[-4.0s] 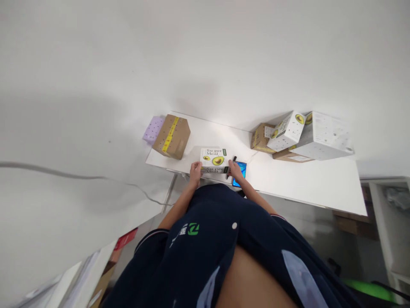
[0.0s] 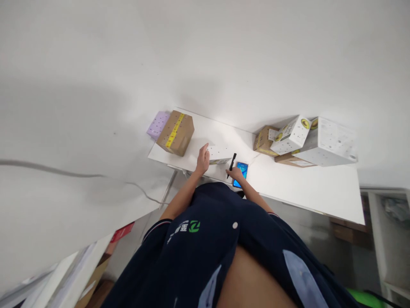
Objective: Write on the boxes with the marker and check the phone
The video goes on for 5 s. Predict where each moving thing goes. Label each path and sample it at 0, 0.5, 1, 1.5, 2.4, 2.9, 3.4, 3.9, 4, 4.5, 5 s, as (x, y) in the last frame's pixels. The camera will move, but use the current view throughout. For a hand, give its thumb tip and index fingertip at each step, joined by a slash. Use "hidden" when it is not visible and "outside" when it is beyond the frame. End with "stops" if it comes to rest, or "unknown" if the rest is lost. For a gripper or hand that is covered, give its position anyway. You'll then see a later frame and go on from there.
small white Super Meal box: (218, 154) (218, 155) (219, 155) (219, 154) (211, 157) (214, 156) (217, 155) (219, 155) (219, 155) (211, 156) (210, 159)
smartphone: (241, 174) (240, 174) (240, 174) (245, 170) (222, 167) (220, 163) (235, 168) (240, 175) (240, 175) (225, 167) (222, 164)
right hand: (227, 170)/(229, 174) (236, 176)/(246, 177) (235, 175)/(243, 175) (244, 171)/(241, 170) (229, 162)/(216, 164) (227, 157)/(214, 161) (245, 163)/(228, 165) (247, 171)/(237, 170) (246, 171)/(236, 170) (231, 162)/(218, 163) (229, 158)/(216, 160)

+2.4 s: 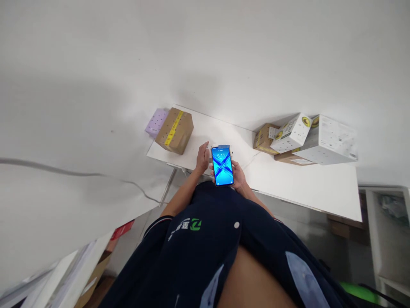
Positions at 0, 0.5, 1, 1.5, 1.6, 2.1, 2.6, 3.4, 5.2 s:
small white Super Meal box: (211, 155) (214, 154) (217, 153) (219, 153) (219, 153) (211, 153) (210, 157) (220, 152) (256, 131)
smartphone: (222, 165) (220, 162) (235, 167) (240, 173) (240, 173) (225, 166) (222, 162) (241, 172) (239, 176)
left hand: (207, 149)/(208, 143) (207, 149)/(209, 143) (207, 150)/(208, 143) (206, 150)/(208, 143) (206, 150)/(208, 143) (206, 150)/(208, 143) (206, 149)/(209, 143) (207, 149)/(208, 142) (184, 145)/(161, 132)
right hand: (229, 160)/(216, 162) (227, 155)/(214, 159) (245, 161)/(228, 163) (246, 169)/(236, 168) (246, 169)/(236, 168) (231, 160)/(218, 161) (229, 156)/(215, 158) (247, 169)/(241, 171) (258, 138)/(255, 137)

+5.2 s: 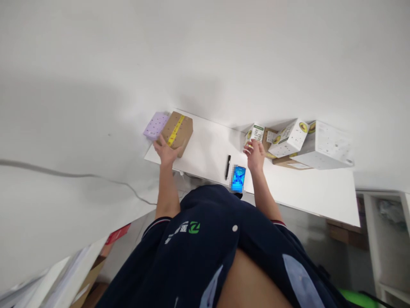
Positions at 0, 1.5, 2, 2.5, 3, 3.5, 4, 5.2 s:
brown cardboard box with yellow tape: (176, 134) (217, 149) (211, 158) (209, 162) (210, 155) (209, 157) stops
left hand: (184, 148)/(161, 134) (204, 163)/(203, 142) unknown
right hand: (257, 141)/(254, 141) (246, 140)/(244, 140) (230, 155)/(226, 161) (225, 168)/(223, 166) (229, 167)/(225, 161) (229, 163)/(225, 164) (237, 164)/(236, 166) (237, 180)/(239, 183)

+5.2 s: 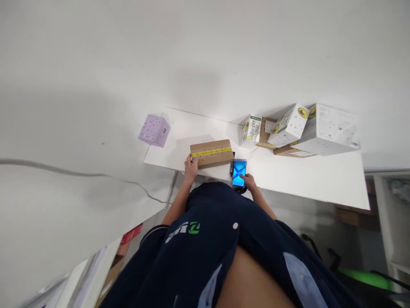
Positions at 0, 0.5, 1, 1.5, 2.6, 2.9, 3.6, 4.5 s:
black marker: (232, 165) (232, 165) (232, 165) (232, 165) (232, 165) (232, 165) (230, 167) (216, 155)
smartphone: (239, 173) (248, 164) (236, 161) (220, 157) (239, 163) (247, 168) stops
brown cardboard box with yellow tape: (211, 154) (211, 153) (208, 154) (205, 153) (214, 153) (214, 152) (214, 152) (220, 153)
left hand: (195, 159)/(192, 153) (195, 159)/(192, 153) (197, 158)/(194, 152) (196, 154)/(195, 150) (195, 152)/(194, 148) (198, 152)/(194, 149) (198, 152)/(193, 147) (205, 151)/(199, 145)
right hand: (239, 174)/(242, 177) (250, 166)/(246, 161) unknown

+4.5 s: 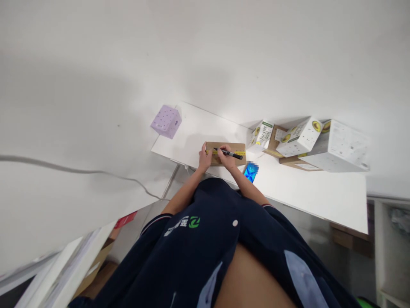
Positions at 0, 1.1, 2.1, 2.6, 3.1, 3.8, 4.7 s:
black marker: (229, 153) (231, 153) (247, 158) stops
smartphone: (250, 173) (250, 173) (249, 174) (248, 175) (245, 172) (240, 162) (225, 166)
right hand: (219, 149)/(219, 150) (221, 148)/(222, 151) (244, 175)/(251, 176) (242, 177)/(254, 179) (250, 175)/(249, 177) (247, 160)/(240, 160) (231, 162)/(219, 162)

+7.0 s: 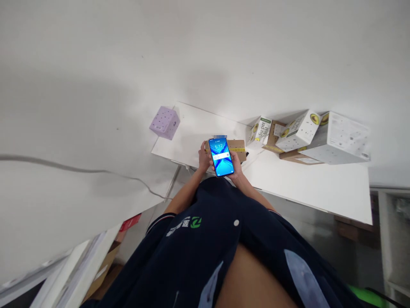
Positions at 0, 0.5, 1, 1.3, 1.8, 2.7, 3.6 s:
black marker: (247, 154) (247, 154) (247, 154) (247, 154) (247, 154) (247, 154) (241, 162)
smartphone: (221, 157) (223, 155) (227, 154) (229, 153) (250, 162) (261, 176) (259, 177)
brown cardboard box with yellow tape: (235, 151) (237, 150) (239, 148) (214, 151) (223, 151) stops
left hand: (210, 149)/(205, 142) (210, 148)/(205, 142) (211, 146)/(205, 141) (210, 147)/(204, 141) (209, 147)/(204, 141) (209, 148)/(203, 142) (213, 165)/(214, 142)
right hand: (227, 150)/(215, 151) (230, 149)/(217, 151) (233, 149)/(222, 149) (237, 148)/(225, 148) (258, 159)/(245, 157) (267, 173)/(261, 172) (237, 163)/(241, 160)

